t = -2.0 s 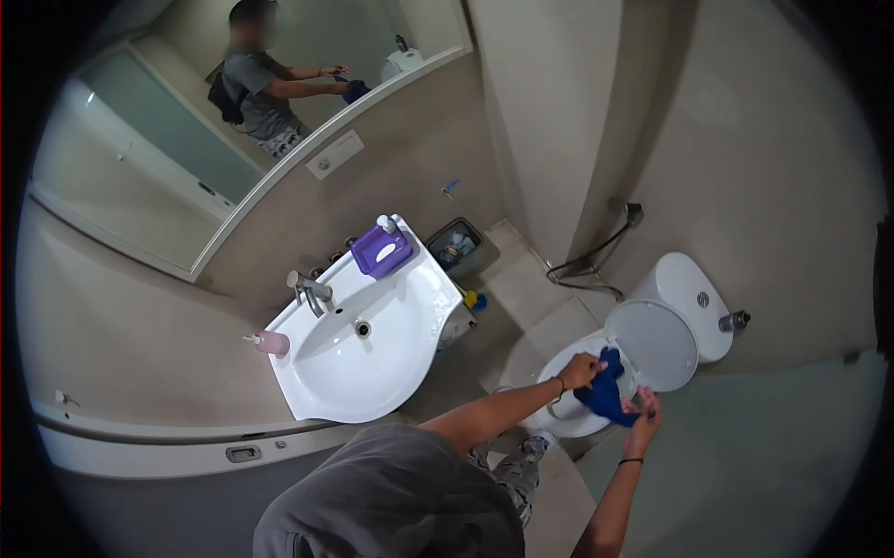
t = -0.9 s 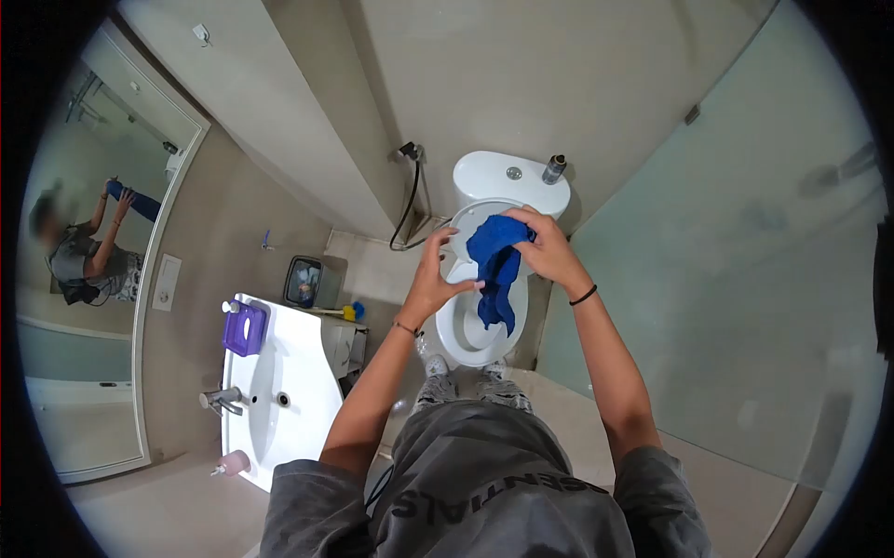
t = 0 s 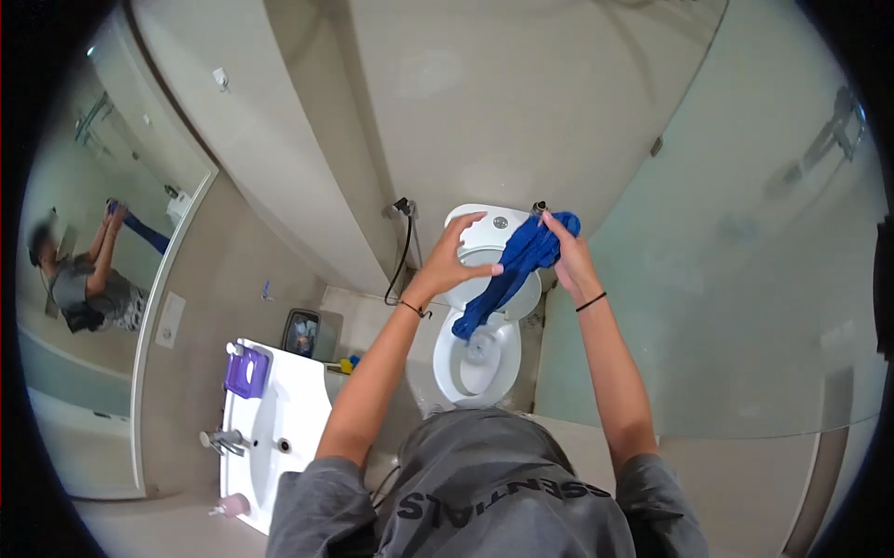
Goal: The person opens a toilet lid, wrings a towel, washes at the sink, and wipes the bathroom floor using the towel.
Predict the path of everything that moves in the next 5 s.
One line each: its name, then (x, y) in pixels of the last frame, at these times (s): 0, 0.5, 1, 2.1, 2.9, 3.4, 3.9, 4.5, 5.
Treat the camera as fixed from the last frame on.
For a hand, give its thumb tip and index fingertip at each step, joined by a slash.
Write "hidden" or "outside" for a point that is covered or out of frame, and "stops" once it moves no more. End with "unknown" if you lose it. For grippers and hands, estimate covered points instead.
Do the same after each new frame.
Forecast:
blue towel: (520, 265) (529, 238) (495, 303) (465, 341) (481, 338) (478, 344) stops
left hand: (502, 271)/(486, 215) (503, 305)/(495, 298) (463, 328)/(463, 327) (455, 355)/(451, 345) (485, 353)/(483, 345) (474, 360)/(469, 351) (484, 356)/(477, 335) (487, 356)/(481, 350) (486, 344)/(488, 337)
right hand: (545, 214)/(539, 220) (533, 183)/(530, 196) (534, 302)/(535, 299) (471, 315)/(473, 316) (488, 349)/(482, 328) (482, 347)/(482, 334) (470, 360)/(463, 353) (475, 353)/(471, 347) (515, 332)/(484, 346)

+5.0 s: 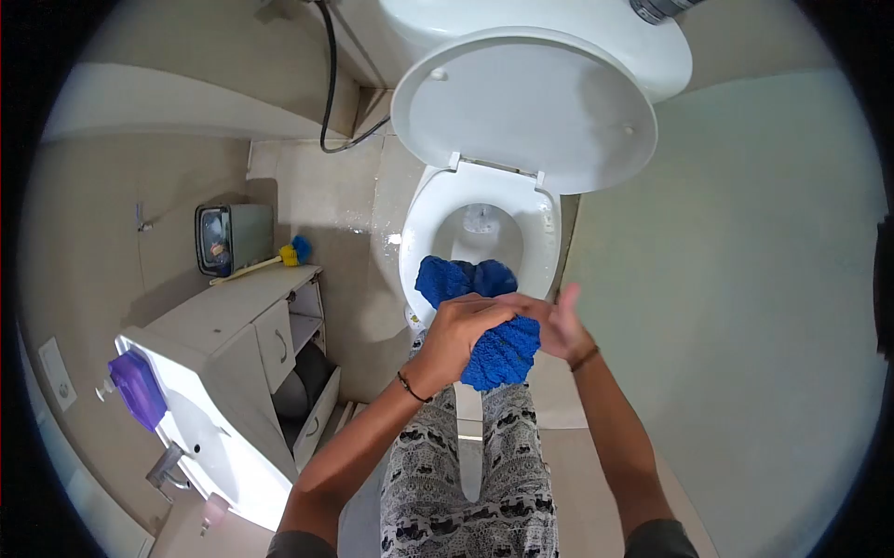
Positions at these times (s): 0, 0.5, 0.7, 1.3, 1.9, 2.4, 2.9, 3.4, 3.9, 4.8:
blue towel: (489, 328) (478, 304) (484, 309) (478, 278) (483, 273) (468, 266) (469, 265) (476, 259) (484, 268) (465, 249)
left hand: (503, 335)/(509, 315) (495, 328)/(505, 310) (486, 322)/(498, 304) (485, 281)/(481, 286) (495, 282)/(489, 270) (501, 305)/(475, 263) (486, 285)/(472, 275) (487, 283)/(475, 274) (498, 267)/(495, 270) (476, 261)/(465, 257)
right hand: (577, 287)/(497, 294) (501, 284)/(455, 335) (498, 303)/(470, 325) (506, 285)/(493, 247) (537, 224)/(494, 241) (472, 256)/(483, 250) (482, 239)/(492, 248) (499, 235)/(494, 231) (523, 275)/(503, 256) (482, 268)/(470, 268)

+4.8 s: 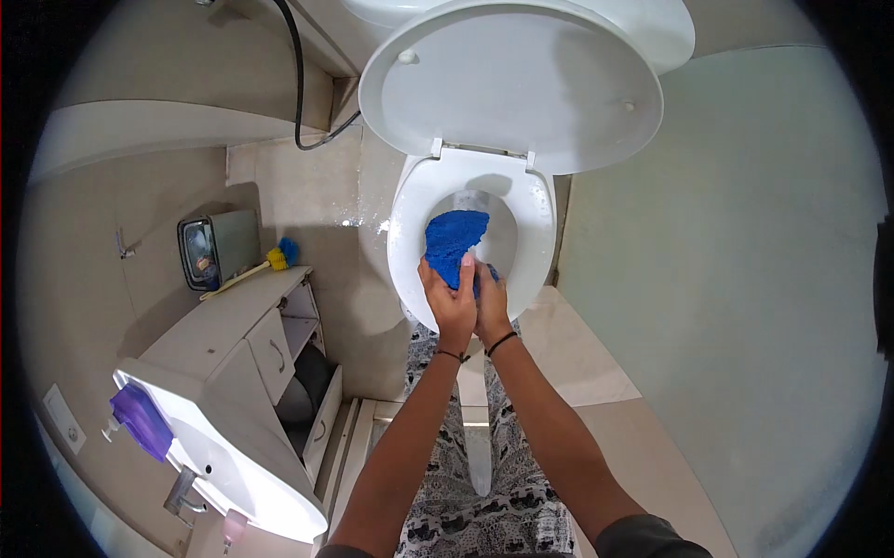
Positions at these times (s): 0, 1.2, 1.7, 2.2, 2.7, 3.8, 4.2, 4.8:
blue towel: (454, 244) (550, 482) hidden hidden hidden hidden hidden hidden
left hand: (466, 258)/(454, 253) (446, 486)/(410, 505) unknown
right hand: (474, 262)/(462, 262) (558, 519)/(642, 454) unknown

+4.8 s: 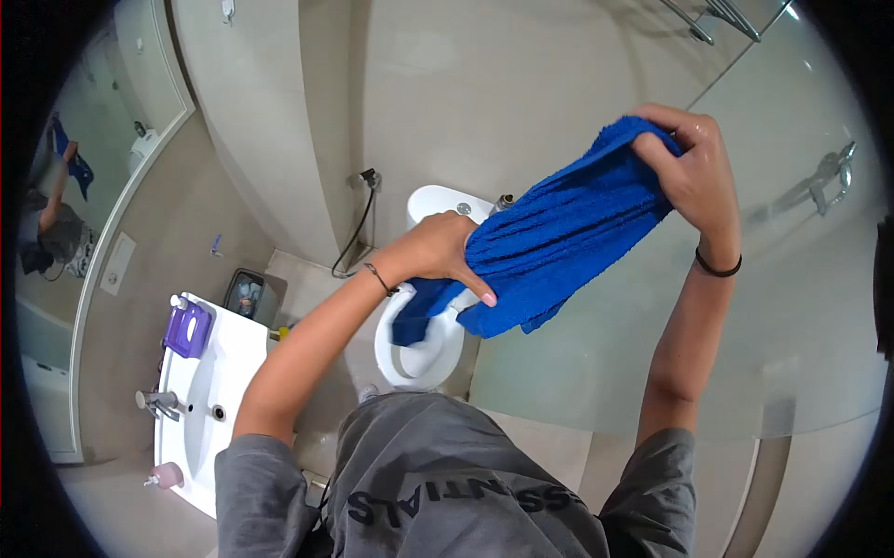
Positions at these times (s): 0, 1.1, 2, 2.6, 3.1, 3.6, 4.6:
blue towel: (552, 237) (464, 224) (520, 203) (537, 251) (551, 239) (419, 316) (418, 350)
left hand: (489, 305)/(479, 257) (483, 165)/(500, 133) (546, 264)/(508, 174) (548, 311)/(533, 259) (555, 297)/(553, 289) (408, 314)/(420, 303) (409, 353)/(424, 339)
right hand: (636, 136)/(631, 131) (481, 204)/(495, 147) (530, 150)/(516, 107) (581, 206)/(551, 175) (553, 199)/(542, 156) (457, 309)/(427, 333) (444, 335)/(419, 347)

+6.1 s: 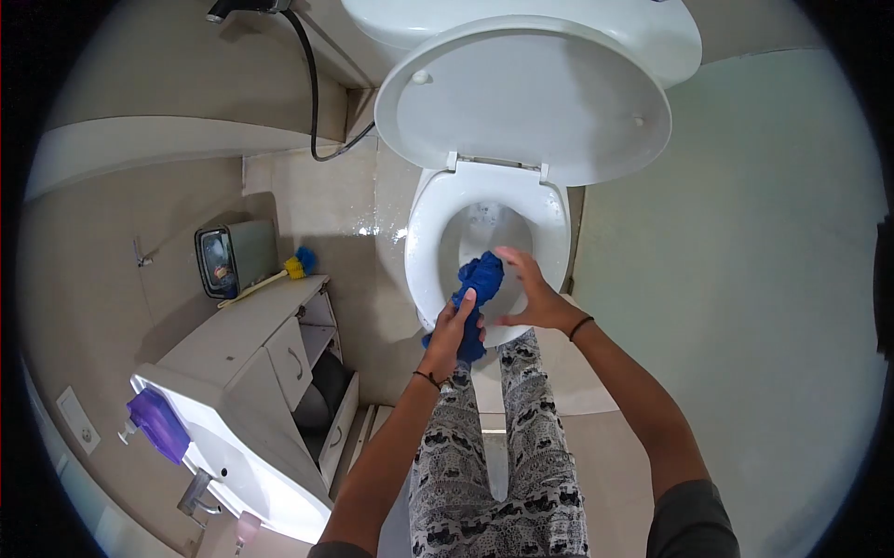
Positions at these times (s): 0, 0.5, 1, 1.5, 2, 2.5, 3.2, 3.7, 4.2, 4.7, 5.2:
blue towel: (472, 299) (488, 306) (491, 311) (471, 305) (470, 312) (506, 341) (501, 328) (478, 353) (486, 320) (489, 336) (481, 332)
left hand: (472, 292)/(481, 306) (497, 318)/(490, 325) (489, 306)/(493, 327) (439, 288)/(473, 297) (447, 301)/(451, 292) (495, 372)/(487, 338) (492, 374)/(484, 360) (464, 384)/(470, 359) (501, 335)/(487, 338) (467, 296)/(489, 333) (473, 291)/(482, 329)
right hand: (500, 315)/(497, 255) (506, 256)/(492, 251) (495, 249)/(502, 266) (507, 303)/(477, 331) (504, 352)/(514, 321) (516, 359)/(512, 326) (589, 295)/(537, 274) (494, 386)/(477, 365) (498, 292)/(486, 286) (493, 291)/(481, 279) (482, 291)/(484, 277)

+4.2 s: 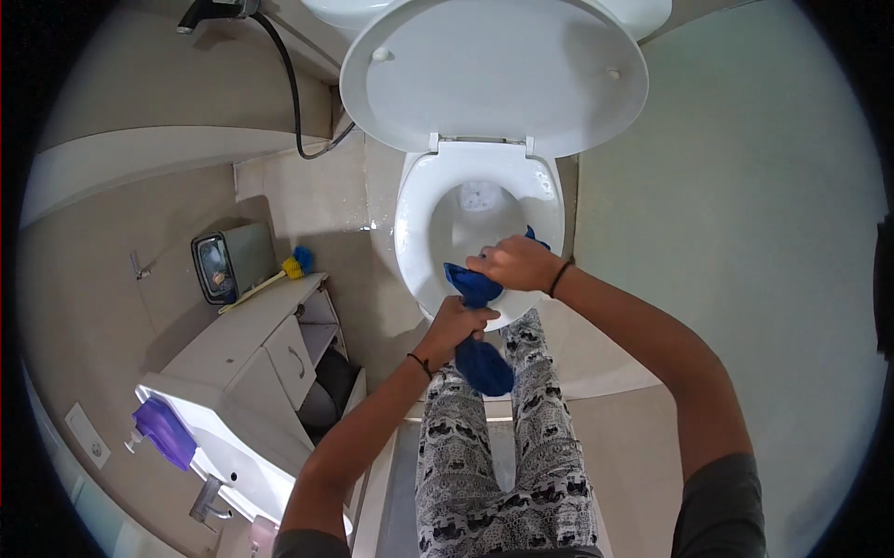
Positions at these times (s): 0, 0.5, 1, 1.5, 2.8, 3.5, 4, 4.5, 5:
blue towel: (478, 300) (481, 315) (472, 312) (469, 274) hidden hidden hidden hidden (244, 218)
left hand: (495, 314)/(480, 319) (453, 275)/(480, 312) (460, 269)/(472, 308) (464, 286)/(490, 303) unknown
right hand: (488, 269)/(475, 264) (482, 269)/(468, 256) (471, 270)/(472, 255) (492, 256)/(498, 225) unknown

